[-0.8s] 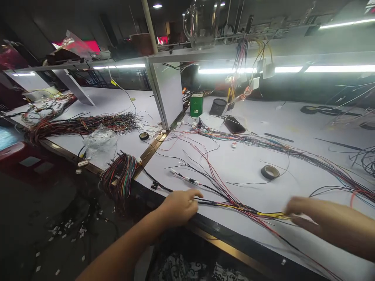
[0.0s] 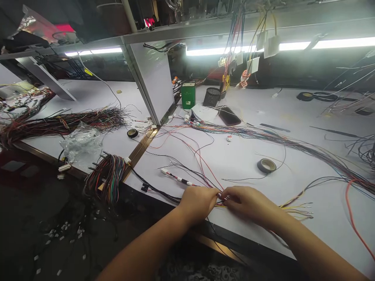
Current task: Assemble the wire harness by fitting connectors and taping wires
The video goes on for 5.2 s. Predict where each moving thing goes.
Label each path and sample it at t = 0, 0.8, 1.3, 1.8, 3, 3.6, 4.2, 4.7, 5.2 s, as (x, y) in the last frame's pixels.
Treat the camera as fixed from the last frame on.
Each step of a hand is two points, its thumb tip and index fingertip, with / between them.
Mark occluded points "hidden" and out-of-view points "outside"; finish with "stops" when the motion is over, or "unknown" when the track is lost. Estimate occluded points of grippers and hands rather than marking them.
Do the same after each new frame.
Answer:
black-taped multicolor wire harness: (221, 201) (221, 203) (222, 204) (221, 205) (232, 208) (227, 204) (228, 204) (226, 202) (232, 203)
left hand: (215, 197)/(218, 194) (215, 198)/(215, 198) (213, 197)/(213, 200) (214, 197)/(214, 200) (214, 197)/(215, 196) (216, 198)/(216, 198) (223, 205)/(222, 195) (222, 203)/(220, 196) (222, 202)/(220, 194)
right hand: (230, 199)/(224, 201) (227, 184)/(225, 185) (226, 195)/(228, 200) (225, 199)/(228, 200) (208, 128)/(201, 123) (239, 199)/(236, 205) (239, 202)/(241, 204) (236, 199)/(236, 204) (243, 191)/(241, 196)

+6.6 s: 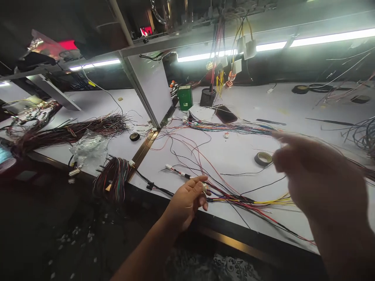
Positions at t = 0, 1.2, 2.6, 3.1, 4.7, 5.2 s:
black-taped multicolor wire harness: (229, 200) (210, 204) (229, 199) stops
left hand: (201, 181)/(207, 180) (201, 189)/(206, 191) (167, 171)/(166, 175) (173, 164)/(172, 159) (231, 105)/(233, 113) (255, 175)/(248, 181)
right hand: (268, 161)/(263, 143) (215, 196)/(218, 205) (334, 213)/(306, 186) (273, 121)/(268, 120) (302, 192)/(287, 180) (246, 109)/(246, 113)

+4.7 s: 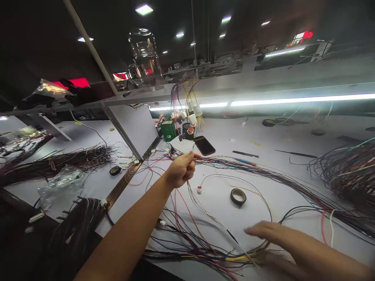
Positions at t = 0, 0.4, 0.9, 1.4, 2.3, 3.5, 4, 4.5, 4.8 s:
thin white wires with black sleeves: (212, 219) (213, 211) (186, 247) (144, 204) (191, 195) (188, 203) (189, 196) (201, 209) (194, 204)
left hand: (193, 151)/(198, 157) (214, 229)/(210, 236) (146, 185)/(158, 185) (126, 220)/(140, 221) (147, 191)/(159, 188) (146, 173)/(150, 174) (109, 174)/(110, 174) (198, 209)/(202, 209) (176, 182)/(179, 183)
right hand: (266, 250)/(253, 232) (207, 154)/(208, 157) unknown

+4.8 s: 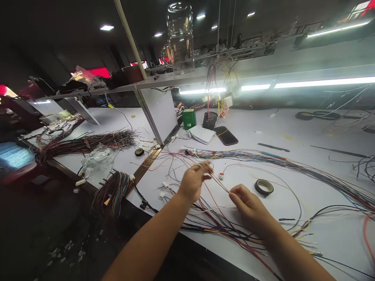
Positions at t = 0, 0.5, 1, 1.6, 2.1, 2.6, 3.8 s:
thin white wires with black sleeves: (220, 184) (217, 188) (227, 188) (211, 180) (204, 178) (180, 173) (196, 184)
left hand: (205, 162)/(207, 163) (135, 136)/(135, 135) unknown
right hand: (231, 194)/(231, 196) (229, 193)/(228, 196) (232, 187)/(227, 184) (234, 185)/(232, 181) (226, 185)/(223, 182) (180, 174)/(179, 174) (175, 188)/(175, 190)

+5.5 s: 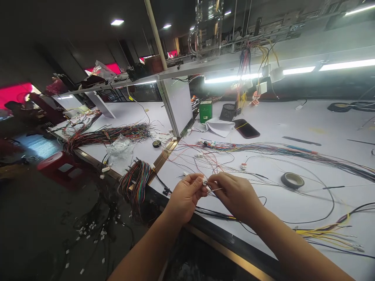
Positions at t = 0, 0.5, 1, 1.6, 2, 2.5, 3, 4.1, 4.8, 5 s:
thin white wires with black sleeves: (234, 173) (233, 172) (232, 171) (238, 170) (238, 170) (239, 168) (231, 166) (281, 194) stops
left hand: (203, 178)/(203, 177) (203, 181)/(202, 181) (208, 185)/(210, 187) (208, 180)/(208, 180) (206, 179)/(208, 181) (205, 182)/(206, 183) (178, 164)/(175, 164) (280, 164)/(268, 150) (280, 164)/(270, 152) (279, 164)/(270, 153)
right hand: (212, 184)/(209, 185) (212, 185)/(211, 189) (222, 187)/(205, 174) (217, 183)/(211, 183) (217, 182)/(218, 186) (213, 184)/(213, 188) (224, 191)/(214, 184) (318, 157)/(309, 158) (287, 133)/(282, 135) (310, 134)/(306, 139)

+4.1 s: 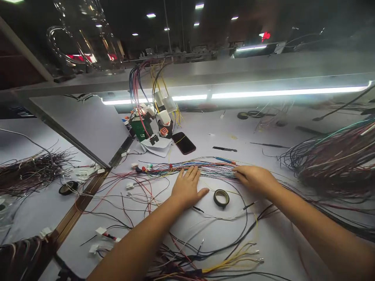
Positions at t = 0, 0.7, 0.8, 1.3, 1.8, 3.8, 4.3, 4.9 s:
long red wire: hidden hidden hidden hidden hidden (219, 232) (209, 235) (167, 228)
left hand: (209, 189)/(201, 171) (209, 190)/(203, 175) (209, 190)/(203, 175) (210, 190)/(203, 174) (209, 190)/(203, 175) (160, 161)/(167, 166) (117, 164)/(123, 170) (56, 190)/(47, 194)
right hand: (234, 174)/(230, 173) (211, 154)/(208, 154) (226, 152)/(226, 155) (221, 165)/(222, 165) (220, 163)/(220, 164) unknown

